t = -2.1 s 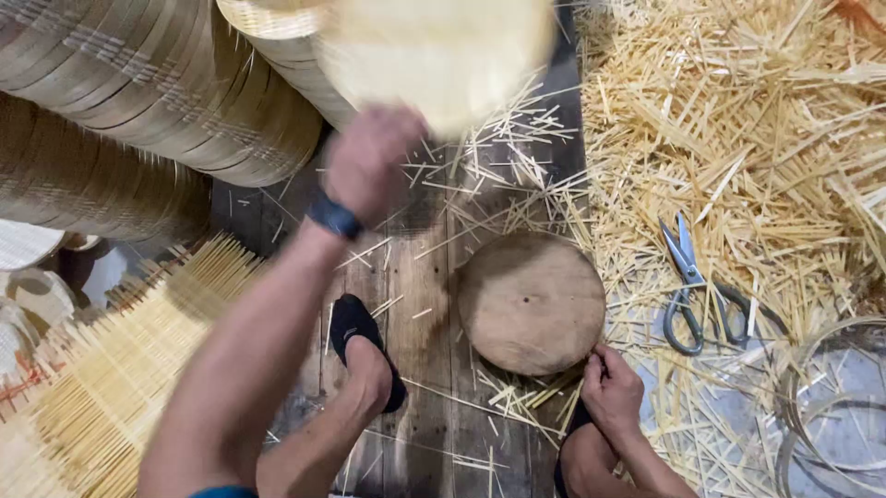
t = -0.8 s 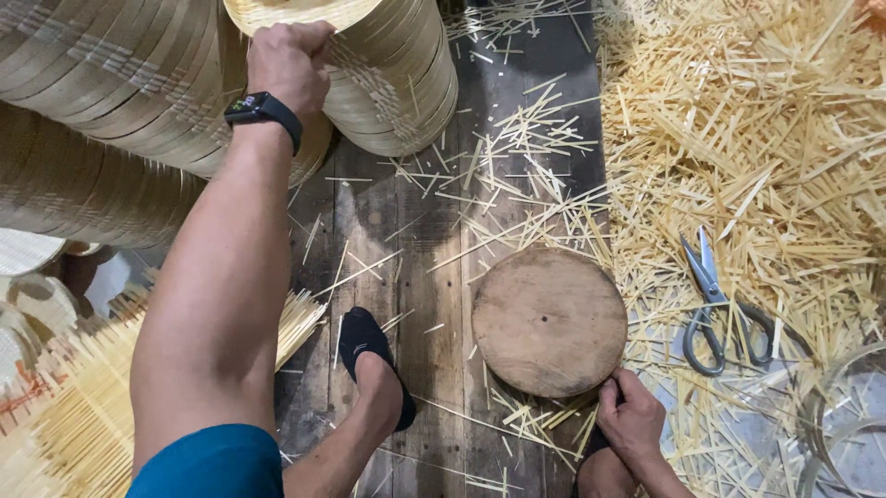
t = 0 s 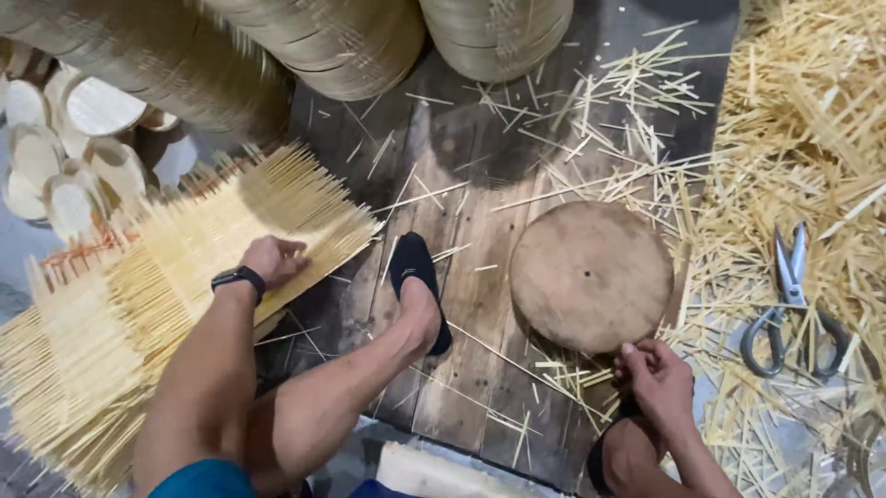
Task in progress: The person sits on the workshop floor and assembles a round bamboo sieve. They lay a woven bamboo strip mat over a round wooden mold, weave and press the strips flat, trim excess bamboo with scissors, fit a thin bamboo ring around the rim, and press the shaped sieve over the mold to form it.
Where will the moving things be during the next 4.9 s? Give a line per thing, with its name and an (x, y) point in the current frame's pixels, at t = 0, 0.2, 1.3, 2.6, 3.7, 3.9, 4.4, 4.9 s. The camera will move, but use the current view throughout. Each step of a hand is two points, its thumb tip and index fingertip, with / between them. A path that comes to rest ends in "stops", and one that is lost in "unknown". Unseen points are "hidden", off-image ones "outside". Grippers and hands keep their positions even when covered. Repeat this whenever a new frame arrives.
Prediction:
woven bamboo strip mat: (194, 284) (162, 268) (620, 276) (644, 271) (630, 291) stops
thin bamboo ring: hidden hidden outside outside outside outside (751, 449) (690, 369)
left hand: (306, 262)/(300, 247) (273, 193)/(266, 202) (555, 301)/(530, 262) (578, 355)/(621, 308) (714, 332)/(728, 361) (679, 293)/(670, 377) (638, 269)/(662, 314) (591, 223)/(582, 252)
right hand: (628, 349)/(626, 349) (640, 345)/(636, 343) (718, 342)/(778, 330) outside (747, 392)/(778, 370) (667, 405)/(684, 389) (746, 332)/(753, 315) outside/(806, 330)

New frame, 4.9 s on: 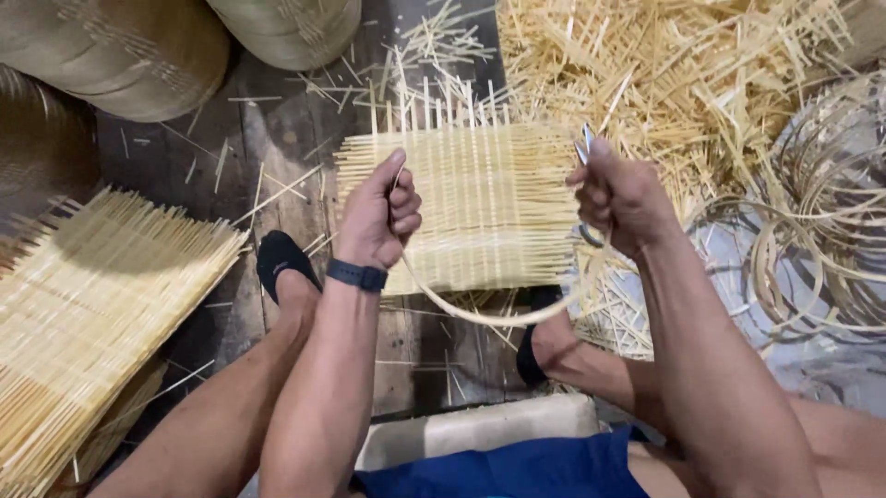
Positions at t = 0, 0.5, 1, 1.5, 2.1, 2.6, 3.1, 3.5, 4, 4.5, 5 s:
woven bamboo strip mat: (460, 205) (460, 205) (460, 205) (460, 205) (460, 205) (460, 205) (462, 173) (453, 171) (455, 181) stops
thin bamboo ring: (491, 221) (473, 166) (453, 204) (451, 207) (450, 211) (450, 214) (462, 182) (453, 170) (455, 181) stops
left hand: (396, 152)/(400, 181) (367, 161)/(374, 182) (380, 218)/(372, 213) (379, 220)/(371, 217) (379, 223)/(371, 220) (381, 227)/(372, 224) (440, 140)/(439, 133) (438, 144)/(434, 147) (436, 143)/(419, 167) (413, 132)/(404, 142) (389, 161)/(384, 180)
right hand: (608, 136)/(574, 172) (583, 158)/(554, 179) (520, 201)/(525, 187) (519, 200)/(526, 193) (520, 205)/(528, 197) (524, 203)/(525, 198) (426, 287)/(424, 236) (448, 157)/(449, 140) (469, 140)/(471, 145) (429, 111)/(418, 113) (403, 129)/(423, 143)

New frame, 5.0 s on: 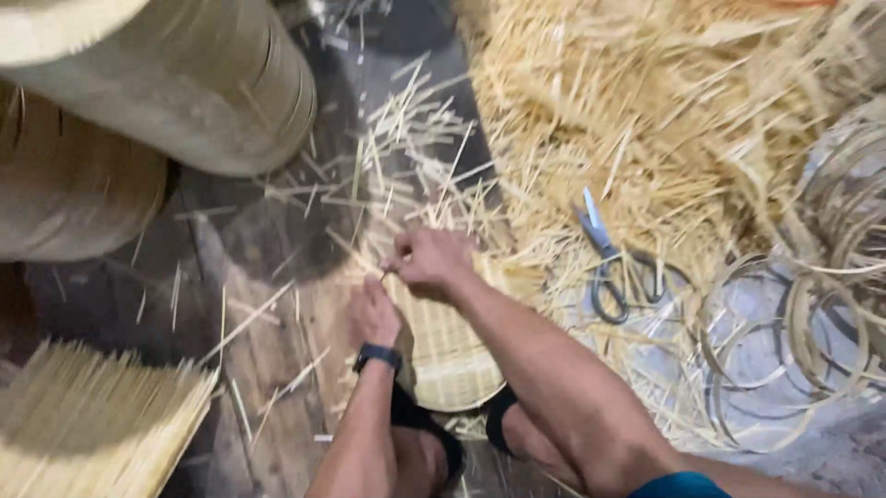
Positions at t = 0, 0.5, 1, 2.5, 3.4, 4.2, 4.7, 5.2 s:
round wooden mold: hidden hidden (440, 318) (460, 304) (462, 313) (448, 324) (454, 322) (459, 329)
woven bamboo strip mat: (446, 339) (427, 324) (440, 327) (459, 306) (461, 312) (450, 323) (456, 324) (461, 328)
thin bamboo ring: (446, 340) (421, 314) (439, 321) (460, 305) (462, 313) (448, 324) (454, 322) (459, 329)
large metal scissors: (612, 256) (612, 256) (612, 256) (581, 338) (539, 280) (542, 284) (555, 271) (531, 271)
left hand: (370, 276)/(370, 290) (382, 285)/(351, 290) (445, 430)/(459, 410) (502, 325)/(442, 280) (500, 348)/(453, 279) (455, 348)/(456, 286) (465, 359)/(478, 303) (516, 349)/(480, 300)
right hand: (378, 262)/(404, 266) (538, 302)/(542, 286) (611, 299)/(622, 286) (567, 333)/(589, 317) (567, 273)/(574, 268) (559, 273)/(571, 270) (578, 267)/(583, 262) (560, 268)/(564, 254)

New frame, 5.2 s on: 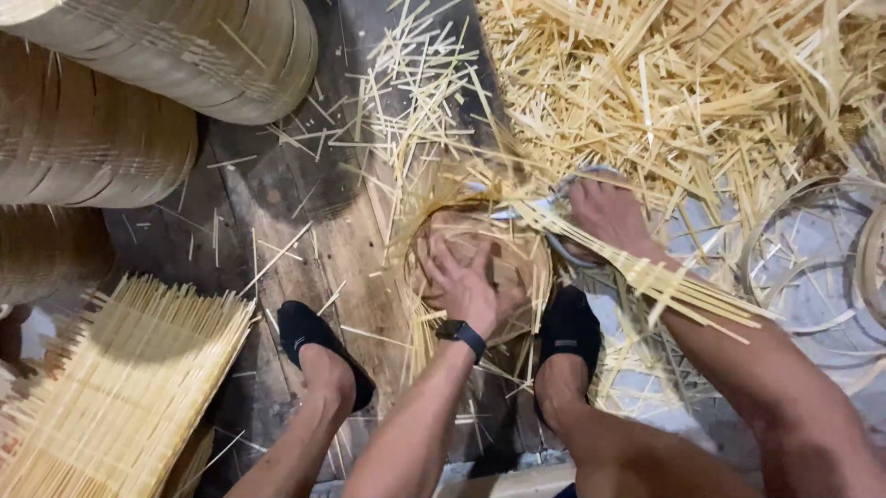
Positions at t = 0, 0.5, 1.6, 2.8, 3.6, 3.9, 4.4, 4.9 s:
round wooden mold: (480, 273) (475, 271) (478, 299) (459, 287) (449, 296) (465, 278) stops
woven bamboo strip mat: (478, 270) (474, 269) (479, 291) (472, 285) (471, 289) (470, 284) (495, 281) (499, 278)
thin bamboo ring: (480, 273) (477, 269) (481, 293) (472, 285) (471, 289) (470, 284) (495, 281) (499, 278)
large metal scissors: (543, 209) (550, 212) (533, 217) (528, 219) (644, 116) (651, 149) stops
left hand: (524, 290)/(488, 240) (493, 324)/(503, 263) (482, 304)/(472, 243) (505, 317)/(495, 270) (482, 290)/(480, 258) (376, 277)/(387, 277) (432, 270)/(418, 261) (460, 201)/(448, 218)
right hand: (580, 207)/(585, 192) (580, 214)/(586, 198) (588, 216)/(586, 200) (572, 215)/(572, 198) (616, 129)/(640, 156) (640, 216)/(680, 186) (537, 227)/(543, 214) (546, 231)/(551, 229)

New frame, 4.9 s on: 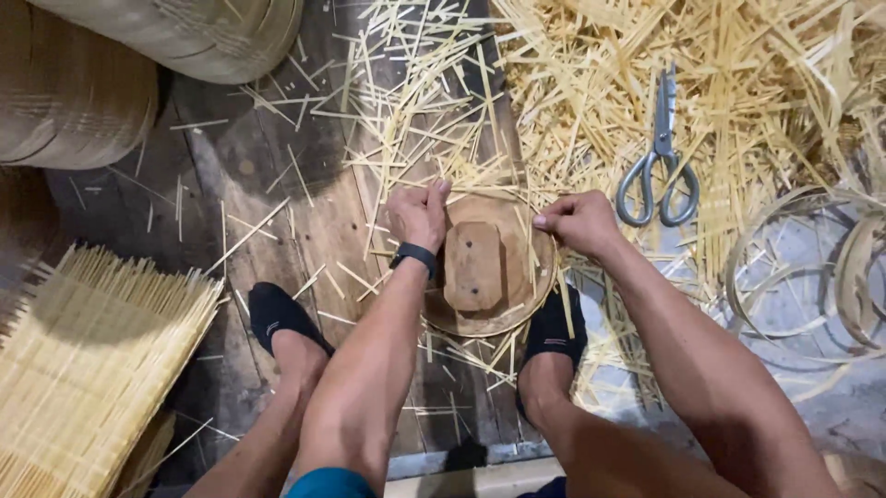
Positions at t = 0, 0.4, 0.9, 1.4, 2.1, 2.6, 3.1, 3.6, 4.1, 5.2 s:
round wooden mold: (482, 263) (482, 263) (482, 263) (476, 275) (469, 247) (496, 266) (654, 215) (649, 220) (644, 224) (443, 252)
woven bamboo strip mat: (482, 263) (477, 252) (475, 254) (478, 255) (464, 228) (442, 223) (426, 239) (464, 148) outside outside
thin bamboo ring: (482, 263) (477, 252) (475, 254) (478, 255) (464, 228) (442, 223) (426, 239) (464, 148) outside outside
left hand: (449, 180)/(434, 197) (431, 198)/(428, 192) (405, 248)/(397, 248) (433, 309)/(424, 317) (439, 302)/(432, 288) (397, 234)/(404, 210) (387, 217)/(371, 195) (423, 239)/(445, 219) outside (376, 240)/(379, 232)
right hand: (536, 219)/(541, 217) (536, 215)/(541, 212) (545, 241)/(550, 243) (547, 258)/(553, 266) (531, 253)/(560, 217) (484, 279)/(503, 207) (608, 226)/(665, 177) (604, 232)/(650, 176) (603, 235)/(651, 178) (517, 234)/(507, 242)

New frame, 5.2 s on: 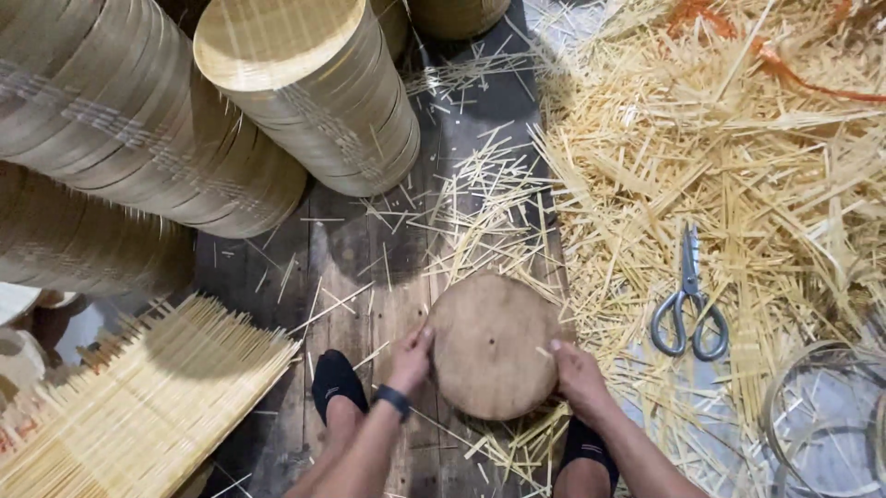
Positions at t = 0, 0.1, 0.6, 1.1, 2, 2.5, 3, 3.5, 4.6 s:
woven bamboo strip mat: (145, 408) (145, 408) (155, 395) hidden (509, 354) (510, 346) (527, 338) (513, 339) (428, 427)
left hand: (430, 327)/(431, 322) (393, 337)/(379, 316) (229, 416)/(212, 406) (303, 372)/(313, 338) (470, 374)/(441, 344) (481, 394)/(511, 366) (488, 396)/(520, 364) (496, 425)/(510, 360) (486, 369)/(487, 454)
right hand: (554, 344)/(543, 351) (560, 347)/(550, 358) (577, 351)/(568, 363) (612, 335)/(588, 338) (574, 345)/(576, 331) (574, 348)/(576, 334) (731, 380)/(764, 383) (851, 474)/(852, 469) (507, 464)/(509, 463)

